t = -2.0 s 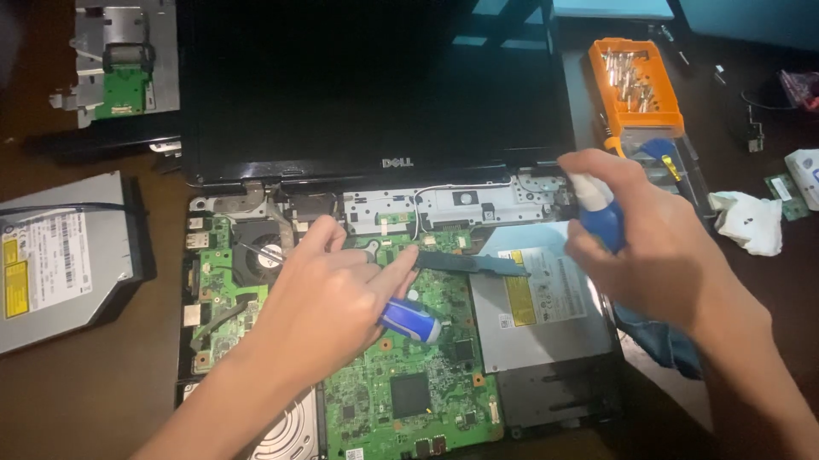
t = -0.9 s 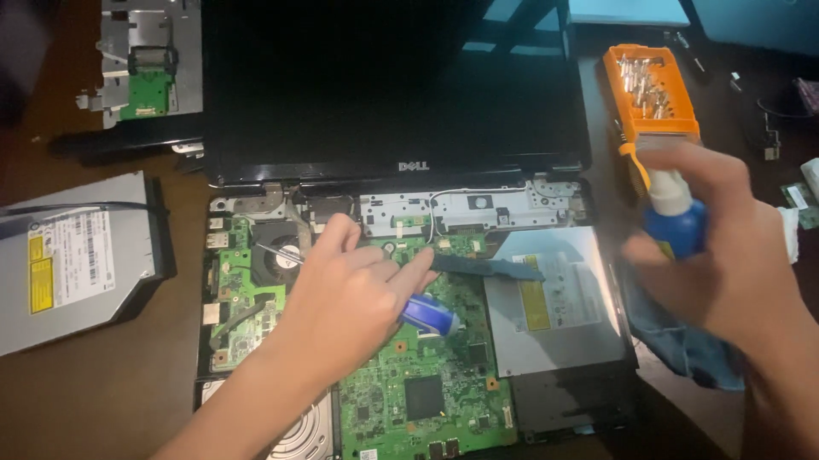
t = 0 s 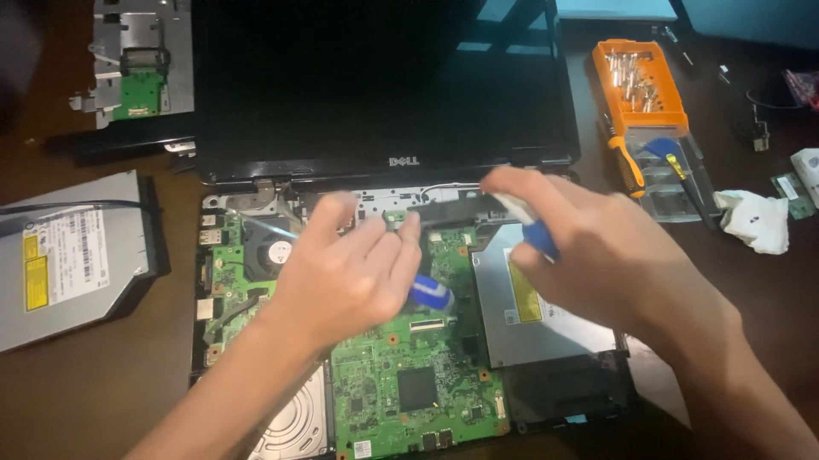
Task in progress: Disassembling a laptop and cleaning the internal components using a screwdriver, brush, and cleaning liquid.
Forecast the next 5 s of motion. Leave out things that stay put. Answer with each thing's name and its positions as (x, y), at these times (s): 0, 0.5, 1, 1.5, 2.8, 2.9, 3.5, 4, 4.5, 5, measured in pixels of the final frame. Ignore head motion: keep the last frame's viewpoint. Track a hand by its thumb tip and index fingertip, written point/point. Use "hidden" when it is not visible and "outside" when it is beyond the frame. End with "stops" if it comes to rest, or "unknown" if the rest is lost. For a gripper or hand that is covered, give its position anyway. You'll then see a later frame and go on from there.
blue spray bottle with white nozzle: (535, 230) (477, 220) (491, 217) (462, 234) outside outside outside stops
blue and grey handled screwdriver: (421, 289) (419, 278) (419, 278) (417, 277) (396, 277) (396, 286) (420, 303) (422, 305) (416, 293) (417, 295)
brush with blue bristles and gold-black handle: (682, 175) (682, 175) (682, 175) (682, 175) (682, 175) (682, 175) (679, 173) (590, 199) (443, 189) (470, 152)
long flat black strip: (458, 208) (446, 200) (447, 197) (442, 198) (448, 198) (457, 217) (471, 227) (468, 220) (424, 212) (432, 201)
left hand: (402, 224)/(412, 215) (396, 216)/(407, 206) (396, 217)/(406, 206) (395, 218)/(401, 207) (395, 223)/(400, 207) (397, 234)/(400, 219) (420, 241)/(422, 239) (407, 235)/(417, 236) (397, 226)/(402, 224) (391, 227)/(398, 225)
right hand: (533, 248)/(491, 176) (499, 228)/(459, 168) (508, 238)/(466, 160) (506, 242)/(470, 161) outside (815, 308)/outside (685, 205)/(700, 196) (685, 232)/(673, 197) (489, 149)/(478, 143) (504, 104)/(501, 98)

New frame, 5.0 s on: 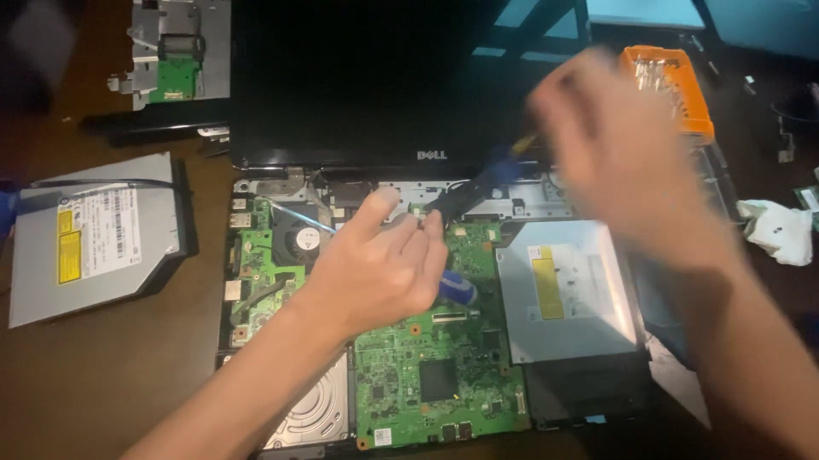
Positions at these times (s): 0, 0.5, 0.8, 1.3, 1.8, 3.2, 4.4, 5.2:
blue and grey handled screwdriver: (449, 286) (451, 287) (452, 289) (413, 247) (403, 233) (451, 306) (461, 317) (460, 314)
brush with blue bristles and gold-black handle: (525, 143) (549, 115) (575, 97) (569, 150) (580, 158) (617, 128) (546, 186) (511, 194)
long flat black strip: (468, 194) (473, 191) (477, 190) (461, 183) (476, 170) (491, 207) (499, 213) (483, 217)
left hand: (426, 219)/(433, 217) (429, 218)/(435, 220) (435, 223)/(443, 219) (440, 206)/(436, 198) (433, 205)/(438, 202) (463, 243)/(462, 237) (461, 247)/(463, 234) (450, 245)/(458, 236)
right hand: (548, 101)/(544, 95) (610, 69)/(594, 69) (605, 63)/(603, 58) (640, 196)/(616, 199) (580, 192)/(585, 175) (683, 99)/(673, 98) (554, 140)/(577, 147) (535, 154)/(543, 157)

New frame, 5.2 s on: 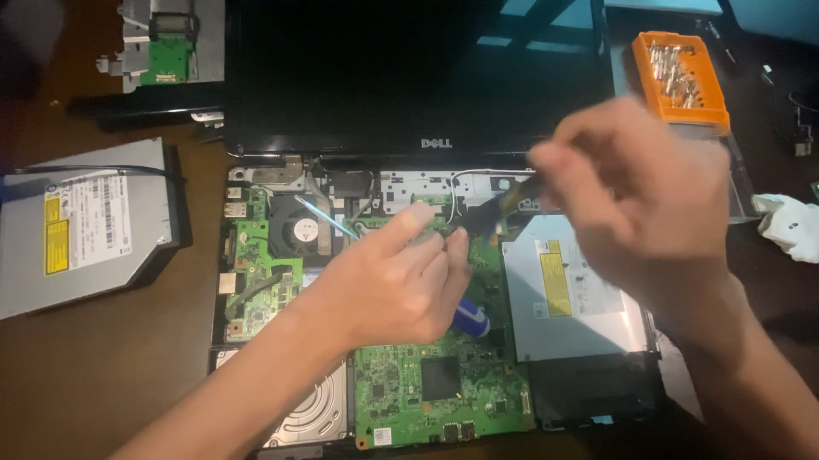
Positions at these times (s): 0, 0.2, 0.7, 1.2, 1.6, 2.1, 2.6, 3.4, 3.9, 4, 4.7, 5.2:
blue and grey handled screwdriver: (463, 314) (466, 314) (468, 312) (466, 313) (465, 311) (458, 308) (451, 306) (461, 313) (457, 309) (457, 310) (449, 295) (425, 261)
brush with blue bristles and gold-black handle: (525, 190) (546, 159) (558, 148) (567, 145) (571, 131) (609, 162) (643, 190) (640, 209) (635, 207) (636, 209) (653, 201) (567, 200)
long flat black strip: (489, 213) (500, 205) (501, 201) (498, 201) (498, 198) (510, 195) (507, 233) (502, 238) (502, 232) (502, 232) (506, 216) (487, 183)
left hand: (453, 242)/(463, 232) (451, 239)/(464, 231) (448, 241)/(463, 230) (447, 242)/(462, 231) (446, 240)/(461, 230) (464, 236)/(467, 229) (469, 241)/(466, 223) (449, 245)/(474, 226) (455, 237)/(470, 227) (451, 234)/(471, 225) (469, 229)/(465, 217) (445, 212)/(447, 217)
right hand: (547, 146)/(555, 150) (570, 106)/(577, 120) (588, 90)/(596, 96) (597, 78)/(607, 86) (619, 42)/(618, 54) (660, 147)/(639, 162) (528, 227)/(531, 237) (508, 234)/(526, 235) (499, 238)/(518, 220) (506, 231)/(521, 225) (508, 217)/(530, 202) (551, 207)/(550, 181)

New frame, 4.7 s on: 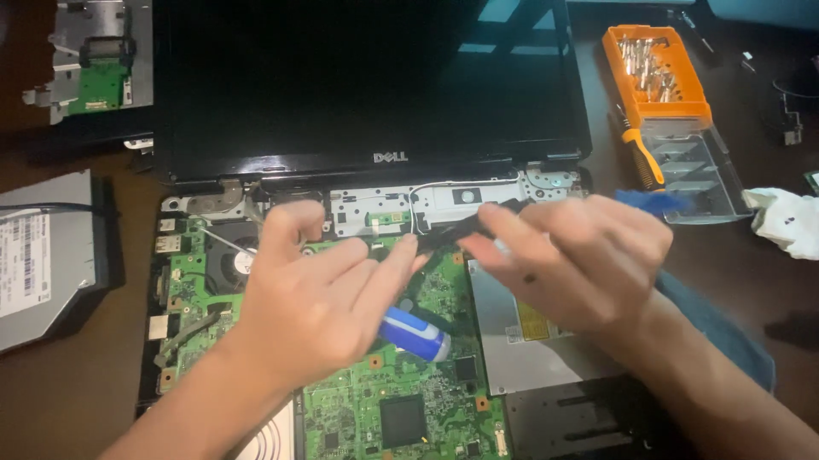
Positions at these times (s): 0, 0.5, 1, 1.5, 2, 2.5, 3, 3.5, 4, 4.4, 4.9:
blue and grey handled screwdriver: (397, 327) (367, 289) (363, 292) (389, 318) (407, 330) (409, 331) (417, 334) (423, 349) (425, 352) (420, 346) (417, 351)
brush with blue bristles and gold-black handle: (622, 202) (527, 206) (456, 210) (457, 235) (460, 234) (458, 236) (501, 228) (576, 186) (550, 265) (547, 269) (562, 268)
long flat black strip: (458, 230) (433, 193) (434, 190) (443, 202) (445, 204) (446, 202) (463, 211) (455, 248) (452, 255) stops
left hand: (417, 247)/(410, 234) (386, 230)/(390, 235) (387, 231)/(394, 240) (408, 232)/(379, 265) (401, 242)/(395, 241) (404, 240)/(394, 238) (403, 245)/(410, 234) (411, 268)/(422, 247) (414, 277)/(425, 253) (403, 267)/(422, 245) (419, 272)/(426, 253)
right hand: (463, 230)/(484, 212) (509, 216)/(504, 186) (473, 221)/(466, 185) (466, 226)/(470, 221) (462, 227)/(469, 229) (455, 231)/(467, 236) (527, 227)/(540, 230) (474, 257)/(460, 235) (485, 256)/(472, 257) (483, 256)/(461, 248) (474, 279)/(476, 264)

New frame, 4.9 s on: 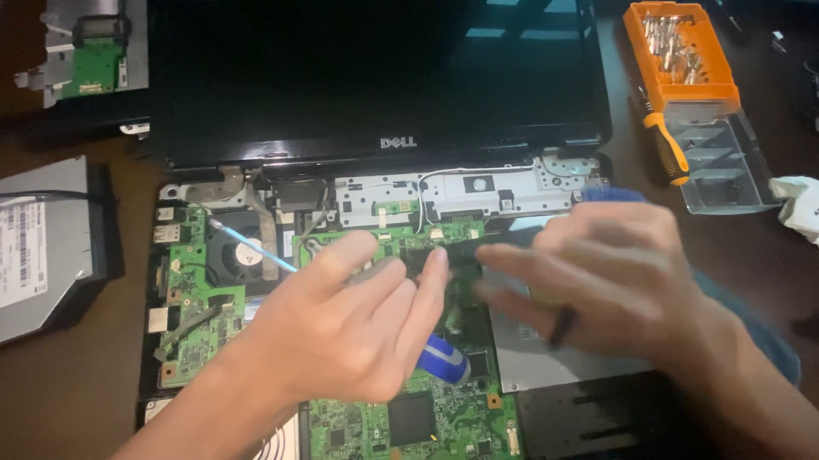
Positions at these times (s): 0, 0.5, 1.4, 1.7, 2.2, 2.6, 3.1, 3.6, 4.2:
blue and grey handled screwdriver: (431, 353) (409, 369) (281, 266) (298, 284) (316, 284) (308, 281) (304, 277) stops
brush with blue bristles and gold-black handle: (584, 268) (664, 166) (620, 112) (385, 142) (513, 157) (577, 148) (496, 171) (488, 200) (569, 148)
long flat black strip: (468, 253) (468, 268) (467, 277) stops
left hand: (433, 271)/(440, 251) (447, 304)/(427, 283) (290, 180)/(263, 239) (311, 202)/(286, 251) (325, 211)/(291, 250) (332, 206)/(291, 247) (326, 193)/(287, 255) stops
right hand: (489, 277)/(493, 262) (703, 181)/(671, 136) (640, 67)/(655, 71) (388, 105)/(392, 102) (518, 123)/(521, 130) (599, 88)/(596, 117) (524, 140)/(512, 149) (510, 159)/(498, 183) (595, 100)/(585, 126)

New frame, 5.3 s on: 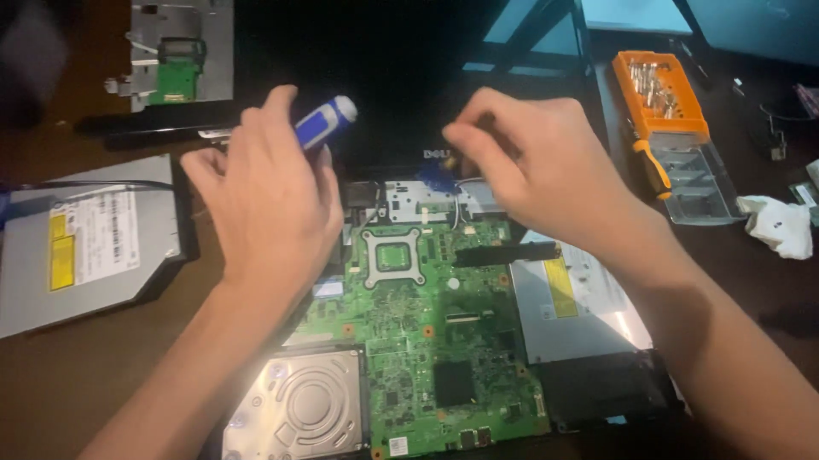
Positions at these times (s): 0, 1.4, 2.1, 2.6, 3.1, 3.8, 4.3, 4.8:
blue and grey handled screwdriver: (307, 130) (321, 153) (321, 156) stops
brush with blue bristles and gold-black handle: (456, 158) (452, 160) (435, 155) (432, 192) (417, 186) (429, 200) (450, 168) (483, 159)
left hand: (316, 147)/(284, 86) (317, 161)/(286, 82) (321, 166)/(293, 89) (319, 167)/(296, 93) (322, 168)/(298, 96) (321, 167)/(301, 103) (323, 166)/(305, 109) (325, 165)/(305, 110)
right hand: (457, 137)/(455, 139) (466, 137)/(460, 142) (450, 144)/(442, 144) (439, 167)/(433, 181) (431, 175)/(426, 183) (431, 173)/(433, 188) (457, 157)/(454, 163) (493, 130)/(495, 150)

